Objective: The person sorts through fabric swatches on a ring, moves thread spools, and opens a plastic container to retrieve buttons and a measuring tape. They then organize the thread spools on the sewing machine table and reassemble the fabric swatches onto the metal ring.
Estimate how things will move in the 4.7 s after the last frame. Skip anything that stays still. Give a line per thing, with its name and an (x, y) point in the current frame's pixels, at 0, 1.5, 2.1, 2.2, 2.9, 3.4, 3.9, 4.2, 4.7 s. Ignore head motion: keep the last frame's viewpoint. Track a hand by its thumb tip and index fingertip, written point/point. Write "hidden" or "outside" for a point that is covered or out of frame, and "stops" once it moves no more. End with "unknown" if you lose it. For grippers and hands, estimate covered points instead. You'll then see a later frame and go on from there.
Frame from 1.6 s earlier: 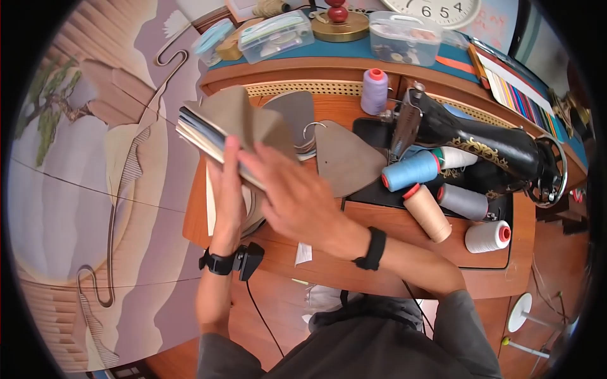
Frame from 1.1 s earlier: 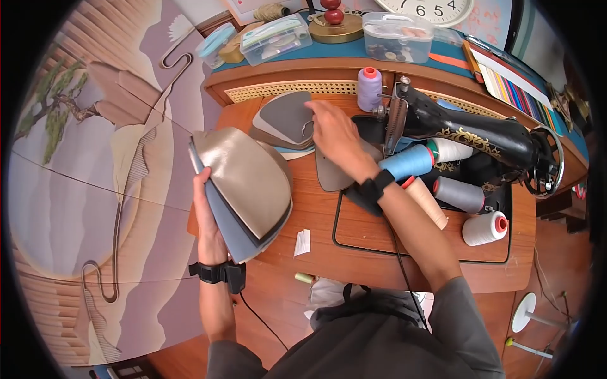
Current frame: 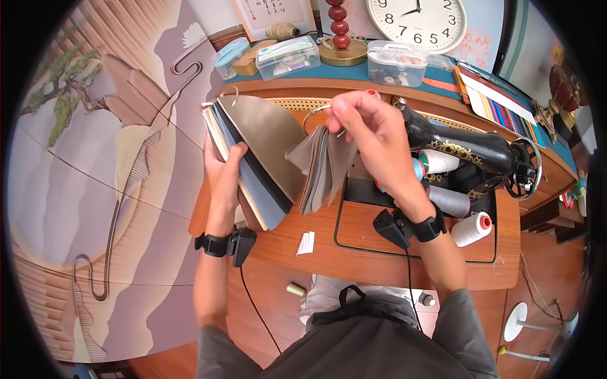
metallic taupe swatch bundle: (258, 156) (316, 112) (324, 109) (324, 108) (334, 111) (325, 107) (331, 99) stops
gray-brown swatch bundle: (322, 166) (334, 190) (323, 194) (323, 197) (321, 200) (319, 201) (317, 204) (317, 209) (327, 201)
left hand: (241, 142)/(226, 122) (287, 80)/(287, 82) (317, 84)/(286, 76) (314, 83)/(288, 74) (322, 96)/(298, 96) (304, 94)/(309, 94) (309, 93)/(290, 87) (232, 157)/(220, 160) (238, 177)/(230, 183)
right hand: (337, 104)/(326, 109) (326, 146)/(318, 145) (317, 152)/(312, 150) (316, 153)/(311, 151) (315, 155)/(309, 153) (315, 155)/(309, 153) (314, 157)/(308, 155) (310, 165)/(304, 160) (320, 146)/(314, 148)

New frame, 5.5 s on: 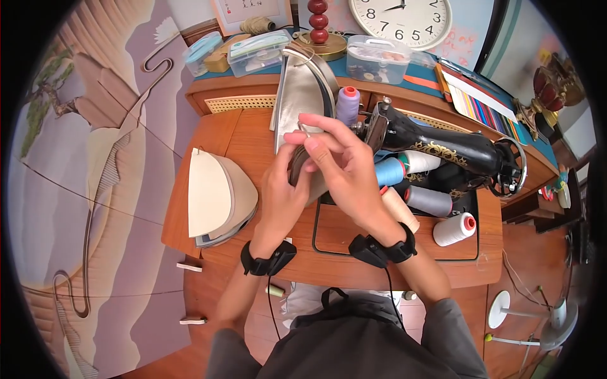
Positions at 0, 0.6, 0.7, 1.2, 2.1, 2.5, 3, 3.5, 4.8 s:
gray-brown swatch bundle: (303, 171) (357, 136) (357, 136) (360, 164) stops
cream and blue swatch bundle: (220, 197) (220, 197) (220, 197) (220, 197) (220, 197) (231, 164) (297, 169) (322, 160) (354, 137)
left hand: (310, 162)/(300, 138) (358, 120)/(359, 99) (359, 117)/(358, 94) (312, 133)/(307, 114) (209, 186)/(197, 179) (229, 174)/(202, 161) (294, 189)/(274, 173) (314, 184)/(290, 146) (364, 150)/(332, 94)
right hand: (311, 141)/(306, 118) (391, 108)/(392, 94) (390, 107)/(394, 95) (383, 129)/(394, 101) (391, 142)/(391, 125) (364, 152)/(363, 123) (323, 117)/(326, 123) (354, 115)/(356, 117) (381, 90)/(377, 84)

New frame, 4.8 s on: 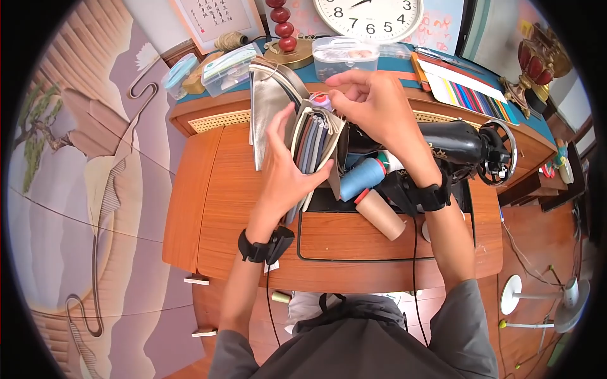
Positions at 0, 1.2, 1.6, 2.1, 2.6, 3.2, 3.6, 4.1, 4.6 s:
metallic taupe swatch bundle: (270, 97) (270, 97) (270, 97) (271, 97) (180, 151) (198, 218) (198, 197) stops
cream and blue swatch bundle: (314, 147) (282, 136) (298, 156) (284, 152) (249, 173) (247, 207) (249, 205) (259, 201) (259, 201)
beige thread spool: (380, 214) (380, 214) (380, 214) (380, 214) (380, 214) (380, 214) (380, 214) (377, 208) (373, 231)
left hand: (330, 158)/(287, 107) (283, 159)/(258, 120) (268, 133)/(268, 115) (273, 99)/(259, 95) (154, 129)/(160, 127) (196, 196)/(197, 191) (208, 190)/(208, 171) (360, 238)/(374, 215) (353, 238)/(371, 210)
right hand: (334, 95)/(333, 88) (291, 89)/(287, 79) (315, 89)/(315, 85) (310, 98)/(311, 89) (246, 108)/(248, 105) (235, 129)/(237, 123) (254, 168)/(253, 155) (380, 231)/(385, 194) (366, 250)/(381, 190)

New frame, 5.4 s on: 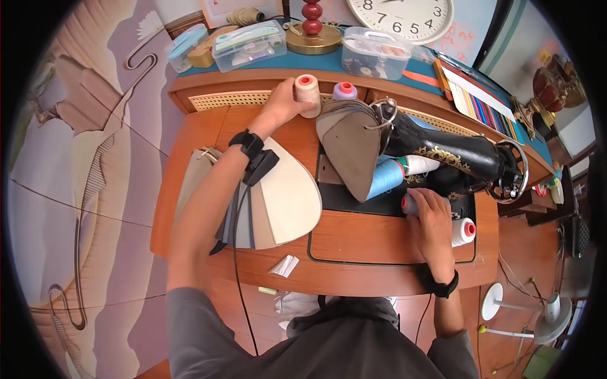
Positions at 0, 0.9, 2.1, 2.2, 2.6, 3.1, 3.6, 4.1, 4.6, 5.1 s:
beige thread spool: (307, 96) (319, 92) stops
gray thread spool: (415, 205) (329, 213) (293, 97) stops
light blue thread spool: (385, 177) (385, 177) (369, 196) (355, 187) (265, 122) (267, 97) stops
white spool with green core: (417, 165) (417, 165) (417, 165) (417, 165) (417, 165) (408, 165) (413, 171) (396, 239) (306, 200) (225, 102)
white spool with red core: (462, 232) (462, 232) (462, 232) (462, 232) (462, 232) (462, 232) (462, 232) (462, 232) (462, 232) (494, 203)
left hand: (311, 106)/(302, 86) (350, 238)/(335, 182) (307, 107)/(307, 91) (343, 177)/(340, 137) (273, 127)/(258, 98) (273, 97)/(262, 82) (257, 95)/(246, 82) (376, 260)/(389, 210) (316, 221)/(286, 171) (235, 108)/(220, 87)
right hand: (419, 217)/(415, 189) (395, 217)/(403, 188) (362, 220)/(378, 181) (346, 213)/(364, 171) (384, 202)/(391, 183) (409, 174)/(416, 151) (408, 186)/(414, 157) (393, 263)/(397, 218) (468, 235)/(484, 216) (515, 218)/(528, 172)

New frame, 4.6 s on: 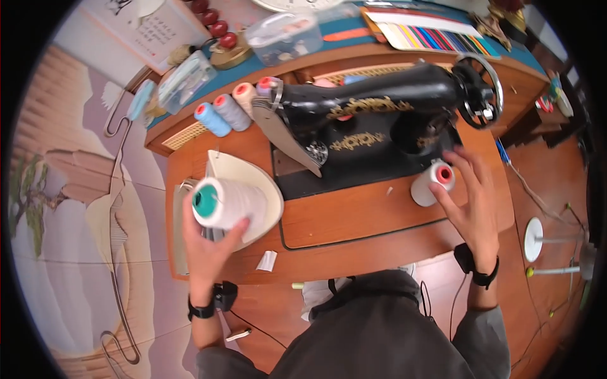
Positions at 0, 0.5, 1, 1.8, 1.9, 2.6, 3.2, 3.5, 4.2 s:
white spool with green core: (228, 204) (178, 142) (181, 144) (186, 137) (181, 139) (183, 140) (178, 129) stops
white spool with red core: (432, 184) (425, 140) (165, 124) (196, 139) (196, 137) (192, 124) stops
pink thread spool: (325, 83) hidden hidden hidden hidden (324, 85) (326, 87) (331, 62) (265, 35)
left hand: (244, 219)/(209, 186) (185, 143)/(171, 131) (188, 145)/(174, 134) (193, 140)/(177, 126) (190, 137)/(175, 124) (186, 145)/(170, 137) (175, 124)/(165, 107) (208, 110)/(201, 87) (267, 46)/(250, 27)
right hand: (440, 184)/(451, 154) (436, 148)/(451, 72) (163, 129)/(156, 111) (191, 131)/(187, 120) (184, 134)/(178, 124) (329, 100)/(327, 92) (330, 96)/(317, 78) (336, 63)/(328, 51) (297, 35)/(314, 49)

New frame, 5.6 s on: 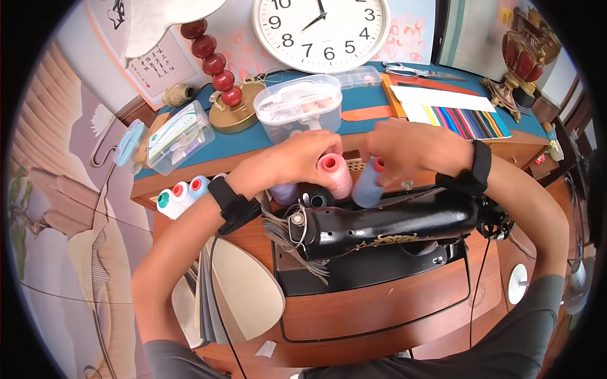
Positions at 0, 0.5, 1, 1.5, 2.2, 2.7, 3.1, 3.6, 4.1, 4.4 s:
cream and blue swatch bundle: (239, 294) (239, 294) (239, 294) (239, 294) (238, 285) (212, 275) (235, 248) (224, 225) (239, 215) (239, 215)
medium blue thread spool: (370, 182) (364, 174) (363, 180) (361, 175) (369, 167) stops
left hand: (332, 183)/(338, 154) (326, 165)/(329, 144) (163, 205)/(146, 198) (175, 203)/(161, 194) (230, 258)/(203, 240) (181, 252)/(169, 222) (208, 220)/(187, 189) (189, 197)/(196, 186) (173, 207)/(166, 188) (161, 280)/(155, 274)
right hand: (387, 182)/(367, 161) (375, 170)/(354, 152) (353, 177)/(340, 150) (361, 171)/(350, 153) (327, 344)/(304, 344) (322, 343)/(310, 330) (324, 334)/(314, 321) stops

